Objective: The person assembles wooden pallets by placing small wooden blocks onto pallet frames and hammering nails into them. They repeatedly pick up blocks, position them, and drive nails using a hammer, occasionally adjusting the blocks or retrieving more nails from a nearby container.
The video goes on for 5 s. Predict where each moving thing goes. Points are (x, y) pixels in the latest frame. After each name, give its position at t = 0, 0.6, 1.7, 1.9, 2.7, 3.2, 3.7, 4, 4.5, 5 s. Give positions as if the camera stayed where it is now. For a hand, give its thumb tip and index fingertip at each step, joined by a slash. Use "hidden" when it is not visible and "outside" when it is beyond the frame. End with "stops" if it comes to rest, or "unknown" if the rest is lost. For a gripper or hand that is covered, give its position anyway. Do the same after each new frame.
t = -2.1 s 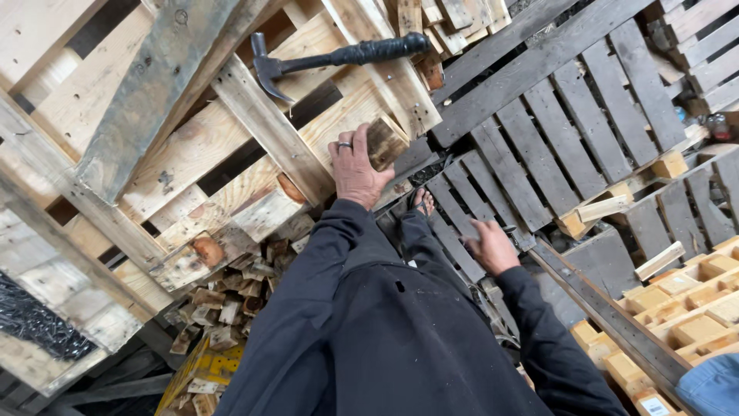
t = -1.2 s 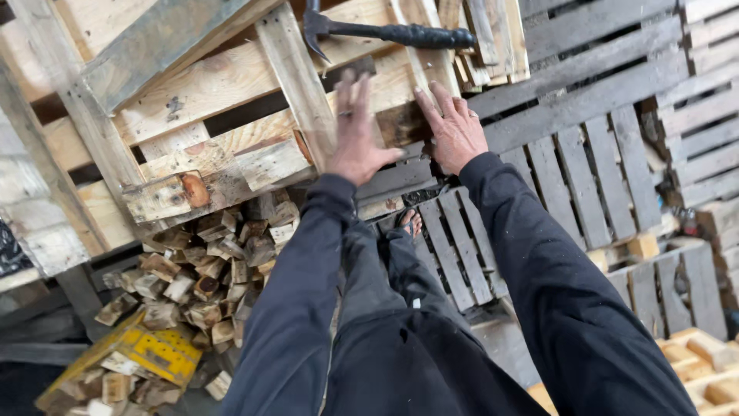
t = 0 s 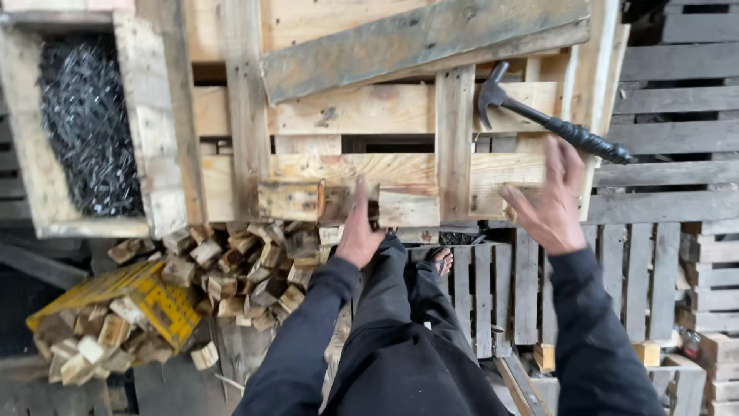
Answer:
blue-grey plank with pale patch: (425, 40) (427, 49) (410, 123) (395, 200) (388, 194) (397, 197) (390, 196) (388, 197) (386, 194) (426, 186)
pale wooden block: (409, 206) (420, 208) (379, 208) hidden hidden hidden hidden hidden hidden hidden
left hand: (384, 233)/(359, 179) (451, 211)/(439, 187) (360, 166)/(347, 97) (352, 241)/(345, 173) (500, 225)/(503, 154) (491, 230)/(516, 166) (492, 230)/(521, 166) (496, 228)/(522, 166) (505, 229)/(523, 166) (542, 266)/(529, 240)
right hand: (502, 196)/(554, 139) (445, 71)/(439, 21) (595, 155)/(593, 147) (557, 218)/(561, 205) (494, 217)/(515, 167) (500, 220)/(514, 169) (501, 222)/(513, 171) (505, 223)/(515, 172) (507, 222)/(523, 172) (498, 280)/(497, 270)

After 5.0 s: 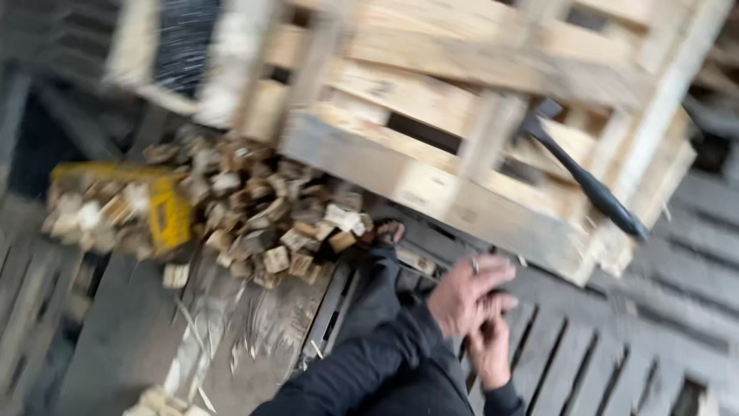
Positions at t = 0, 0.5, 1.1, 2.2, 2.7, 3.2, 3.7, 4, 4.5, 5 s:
handful of nails: hidden hidden (232, 70) (231, 75) (211, 56) (246, 71) (227, 54) (271, 98) (441, 268) (494, 316)
left hand: (510, 301)/(508, 271) (249, 80)/(231, 69) (237, 69)/(236, 69) (199, 58)/(216, 58) (185, 47)/(195, 29) (227, 56)/(232, 47) (210, 40)/(227, 40) (255, 84)/(278, 106) (416, 218)/(435, 225) (493, 294)/(509, 321)
right hand: (466, 314)/(470, 306) (365, 214)/(357, 204) (250, 62)/(235, 52) (249, 11)/(236, 1) (256, 40)/(258, 37) (248, 24)/(244, 23) (217, 30)/(214, 21) (276, 72)/(277, 87) (513, 259)/(503, 258) (529, 352)/(522, 343)

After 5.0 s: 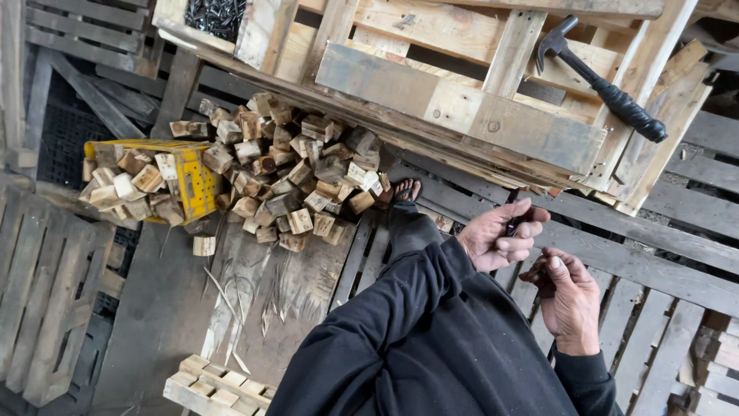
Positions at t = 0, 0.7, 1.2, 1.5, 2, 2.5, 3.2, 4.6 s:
claw hammer with black wrapped handle: (597, 82) (597, 82) (597, 82) (577, 93) (646, 87) (539, 274) (561, 245) (500, 235)
handful of nails: (522, 225) (524, 227) (540, 169) (531, 156) (524, 134) (540, 143) (539, 165) hidden
left hand: (522, 199)/(538, 220) (514, 217)/(509, 224) (547, 175)/(548, 173) (549, 157)/(549, 151) (539, 139)/(534, 136) (552, 158)/(548, 153) (552, 175)/(553, 172) (527, 149)/(511, 119)
right hand: (556, 258)/(549, 251) (546, 226)/(542, 227) (560, 170)/(556, 168) (574, 132)/(601, 112) (610, 152)/(620, 152) (493, 289)/(489, 293) (513, 265)/(511, 271) (478, 246)/(464, 243)

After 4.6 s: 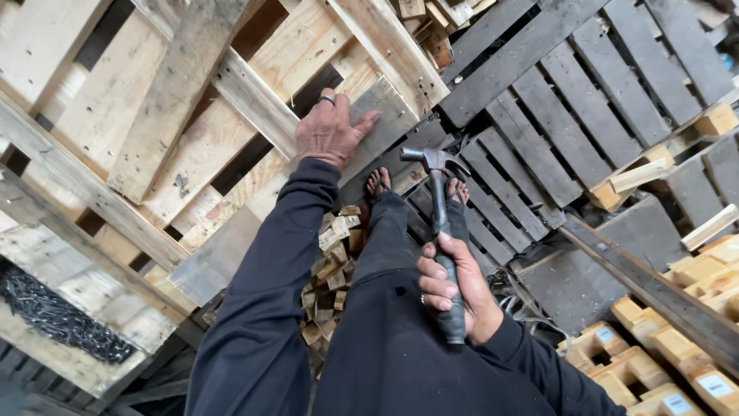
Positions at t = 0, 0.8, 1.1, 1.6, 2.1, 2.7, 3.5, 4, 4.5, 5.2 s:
claw hammer with black wrapped handle: (442, 237) (456, 205) (485, 182) (736, 296) outside (467, 175) (458, 157) (466, 162) (463, 159) (471, 153)
handful of nails: hidden hidden hidden hidden hidden (348, 81) (359, 145) (378, 115) (390, 122) (338, 113)
left hand: (379, 115)/(340, 111) (350, 99)/(335, 95) (345, 96)/(329, 93) (337, 92)/(325, 80) (356, 94)/(350, 84) (358, 89)/(342, 74) (347, 126)/(348, 128) (393, 108)/(390, 110) (402, 115)/(397, 110) (339, 102)/(341, 107)
right hand: (445, 237)/(434, 254) (446, 231)/(443, 240) (474, 225)/(476, 224) (625, 264)/(582, 217) (664, 263)/(609, 206) (480, 190)/(484, 189) (466, 176)/(473, 184) (475, 188)/(483, 197) (484, 190)/(494, 198) (493, 179)/(489, 175)

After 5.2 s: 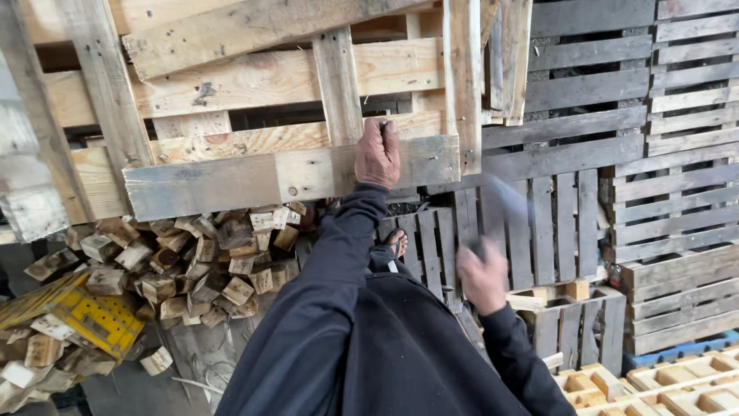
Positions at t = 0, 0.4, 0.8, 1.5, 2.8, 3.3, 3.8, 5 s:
claw hammer with black wrapped handle: (497, 225) (695, 336) (714, 308) (480, 203) (446, 164) (455, 202) (389, 173) (300, 127)
blue-grey plank with pale patch: (296, 176) (296, 176) (296, 176) (296, 176) (308, 178) (310, 162) stops
left hand: (392, 123)/(387, 126) (391, 120)/(386, 125) (398, 122)/(389, 122) (355, 144)/(363, 129) (313, 218)/(288, 142) (321, 191)/(283, 129) (315, 183)/(279, 123) (317, 194)/(281, 127)
right hand: (483, 252)/(477, 247) (634, 313)/(610, 268) (704, 348)/(641, 270) (476, 228)/(477, 235) (433, 194)/(439, 201) (441, 240)/(445, 242) (417, 210)/(427, 188) (331, 188)/(336, 156)

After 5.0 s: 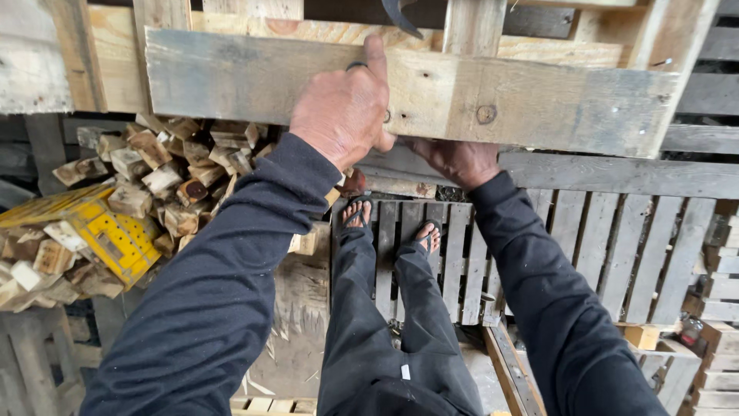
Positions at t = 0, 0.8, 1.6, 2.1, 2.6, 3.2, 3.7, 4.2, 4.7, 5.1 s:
blue-grey plank with pale patch: (406, 92) (427, 97) (393, 92) (393, 92) (393, 92) (393, 92) (393, 92) (391, 95) (392, 100) (395, 106)
pale wooden block: hidden hidden hidden hidden hidden hidden (460, 124) (458, 117) (458, 113) (465, 109)
left hand: (392, 143)/(370, 34) (324, 25)/(336, 24) (324, 327)/(323, 337) (303, 317)/(304, 330) (298, 306)/(303, 317) (340, 305)/(349, 308) (328, 116)/(326, 143) (335, 99)/(328, 143) (334, 97)/(334, 132) (338, 101)/(336, 135)
right hand: (407, 144)/(425, 100) (425, 147)/(444, 113) (453, 161)/(504, 120) (338, 146)/(354, 111) (372, 190)/(384, 146) (467, 162)/(515, 120) (465, 139)/(500, 100) (454, 139)/(485, 108) (453, 139)/(489, 100) (458, 136)/(500, 89)

